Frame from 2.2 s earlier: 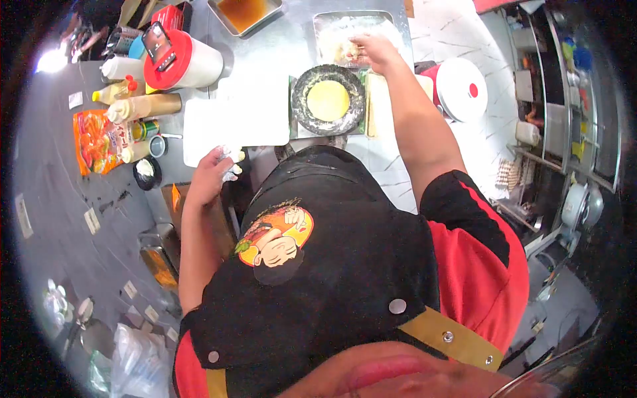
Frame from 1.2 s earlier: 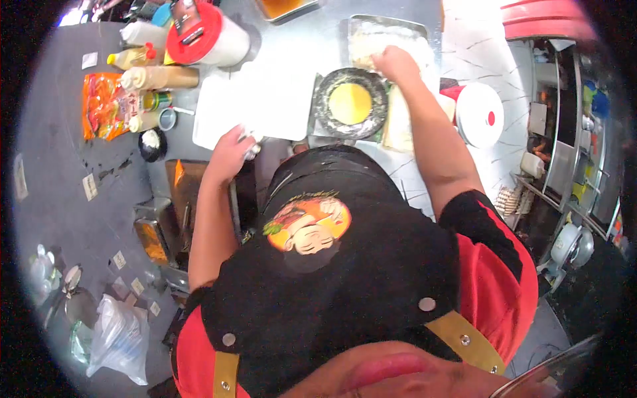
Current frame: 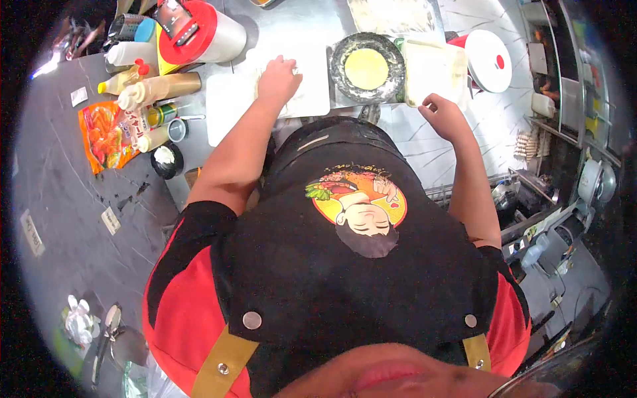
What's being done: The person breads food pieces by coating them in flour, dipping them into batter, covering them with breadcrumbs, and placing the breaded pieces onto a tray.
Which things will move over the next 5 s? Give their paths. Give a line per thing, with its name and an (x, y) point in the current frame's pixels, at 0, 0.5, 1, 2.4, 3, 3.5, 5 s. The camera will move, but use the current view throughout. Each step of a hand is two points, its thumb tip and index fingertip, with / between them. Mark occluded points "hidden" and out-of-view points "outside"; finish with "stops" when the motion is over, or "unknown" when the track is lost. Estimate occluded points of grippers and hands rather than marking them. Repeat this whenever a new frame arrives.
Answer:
pale coated food strip: hidden (299, 73) (374, 75) (372, 69) (385, 73) (392, 65) (432, 89)
left hand: (298, 75)/(290, 67) (294, 74)/(285, 65) (361, 74)/(356, 63) (367, 70)/(354, 63) (379, 71)/(365, 63) (388, 66)/(372, 57) (368, 82)/(358, 71)
right hand: (422, 109)/(427, 107) (446, 102)/(449, 100) (442, 98)/(437, 93) (421, 82)/(417, 54) (419, 90)/(415, 64) (422, 82)/(418, 69) (430, 77)/(422, 73)

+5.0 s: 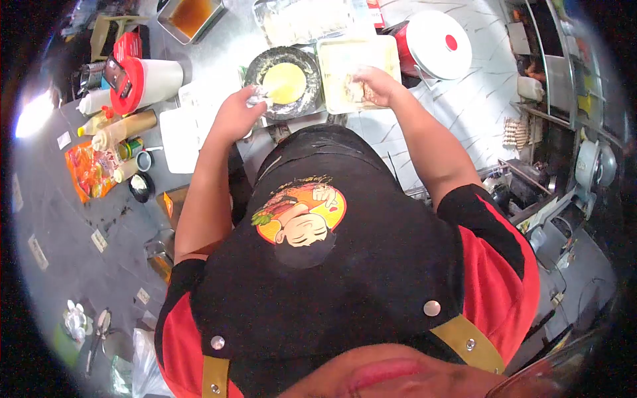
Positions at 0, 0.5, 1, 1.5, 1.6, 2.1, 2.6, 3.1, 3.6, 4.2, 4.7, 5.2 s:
pale coated food strip: (355, 90) (351, 83) (345, 87) (355, 77) (353, 78) (342, 86) (357, 75) (342, 90) (351, 71) (337, 83) hidden hidden
left hand: (262, 103)/(257, 93) (220, 118)/(220, 109) (206, 125)/(208, 119) (219, 118)/(221, 110) (221, 118)/(222, 110) (216, 122)/(218, 115) (211, 117)/(214, 112) (212, 118)/(214, 112) (214, 116)/(218, 111) (205, 121)/(208, 117) (201, 122)/(202, 120) (198, 130)/(200, 124)
right hand: (350, 77)/(344, 75) (344, 89)/(356, 70) (343, 73)/(339, 70) (347, 78)/(355, 68) (346, 87)/(356, 71) (340, 71)/(332, 72) (349, 73)/(359, 64) (334, 75)/(329, 72) (345, 68)/(351, 64) (337, 69)/(334, 66) (354, 69)/(360, 63) (355, 76)/(353, 74)

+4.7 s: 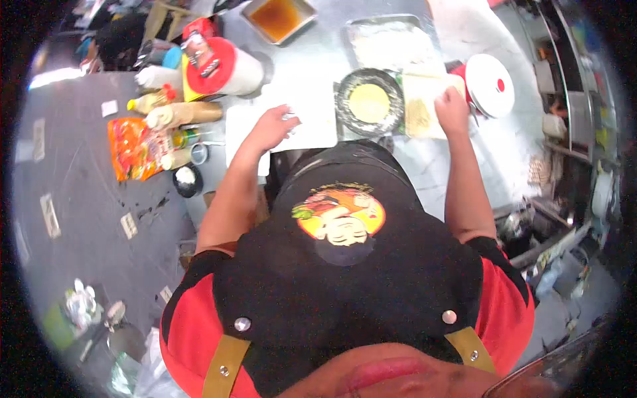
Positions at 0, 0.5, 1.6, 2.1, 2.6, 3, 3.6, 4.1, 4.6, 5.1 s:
pale coated food strip: hidden hidden hidden hidden hidden (415, 100) (430, 103) (395, 52) (387, 44) hidden
left hand: (298, 120)/(295, 119) (295, 127)/(293, 122) (340, 136)/(333, 130) (346, 126)/(339, 120) (333, 135)/(329, 131) (306, 145)/(305, 140) (283, 142)/(286, 138) (296, 141)/(295, 139) (301, 147)/(301, 145) (299, 132)/(295, 121)
right hand: (437, 101)/(442, 96) (438, 107)/(435, 105) (551, 193)/(559, 185) (564, 235)/(565, 233) (451, 99)/(447, 95) (416, 100)/(421, 98) (434, 97)/(438, 97) (392, 42)/(395, 47) (379, 34)/(384, 35) (426, 105)/(426, 105)

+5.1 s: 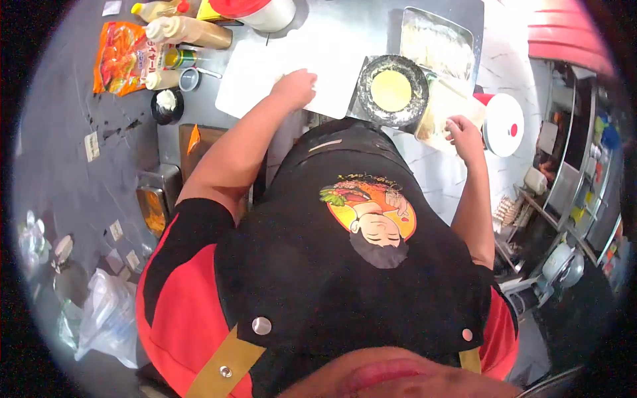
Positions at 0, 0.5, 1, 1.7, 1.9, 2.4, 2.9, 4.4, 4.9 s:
pale coated food strip: hidden hidden hidden (334, 81) (337, 81) (345, 80) (354, 80) (411, 97) (401, 106)
left hand: (312, 92)/(311, 79) (303, 93)/(301, 89) (331, 105)/(340, 93) (327, 79)/(318, 66) (312, 81)/(305, 70) (316, 75)/(311, 62) (346, 79)/(343, 67) (406, 96)/(400, 88) (395, 100)/(393, 91)
right hand: (449, 119)/(448, 119) (443, 150)/(442, 150) (447, 136)/(448, 137) (456, 136)/(457, 136) (453, 136)/(452, 136) (449, 136)/(448, 135) (455, 139)/(454, 138) (450, 123)/(451, 107) (446, 121)/(449, 104)

